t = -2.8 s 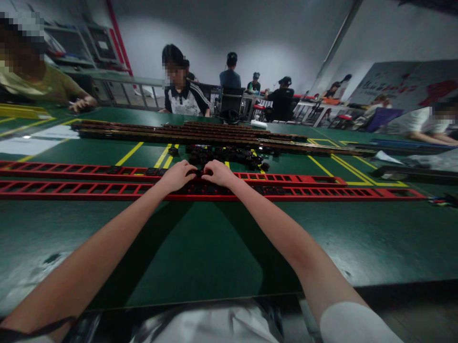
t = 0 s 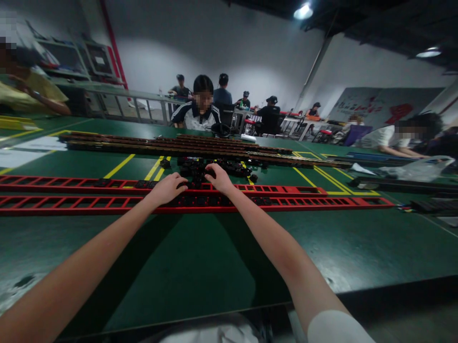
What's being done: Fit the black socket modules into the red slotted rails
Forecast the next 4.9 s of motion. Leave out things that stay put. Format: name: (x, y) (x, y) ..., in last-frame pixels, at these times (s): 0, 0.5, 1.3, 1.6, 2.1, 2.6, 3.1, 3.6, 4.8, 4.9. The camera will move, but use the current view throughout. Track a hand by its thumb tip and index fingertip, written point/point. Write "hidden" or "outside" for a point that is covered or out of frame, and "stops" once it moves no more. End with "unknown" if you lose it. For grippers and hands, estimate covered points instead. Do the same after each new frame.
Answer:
black socket module: (208, 174) (205, 177) (205, 182) (204, 183) (206, 182) (205, 183) stops
black socket module: hidden hidden hidden hidden hidden hidden hidden (248, 176) (223, 182) (222, 181)
right hand: (205, 176)/(202, 170) (206, 181)/(199, 173) (199, 187)/(203, 181) (200, 186)/(200, 183) (203, 185)/(202, 183) (201, 187)/(201, 184) (223, 172)/(224, 170) (247, 178)/(249, 173) (215, 186)/(222, 180) (215, 185)/(221, 180)

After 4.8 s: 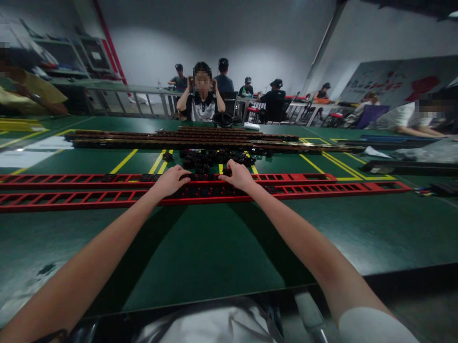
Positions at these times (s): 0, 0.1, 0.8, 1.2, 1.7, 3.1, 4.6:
right hand: (220, 177)/(226, 170) (219, 176)/(225, 171) (224, 178)/(224, 176) (222, 179)/(221, 175) (221, 179)/(218, 174) (244, 168)/(245, 165) (232, 175)/(230, 163)

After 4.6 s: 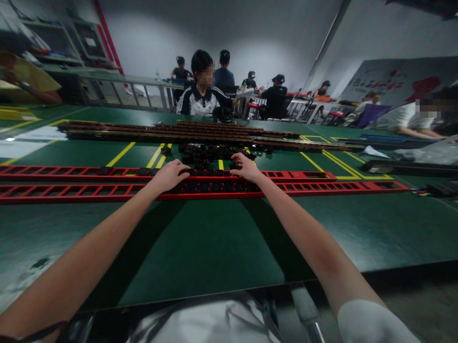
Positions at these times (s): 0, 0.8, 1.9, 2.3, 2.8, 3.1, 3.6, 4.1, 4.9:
right hand: (232, 171)/(230, 158) (230, 175)/(227, 170) stops

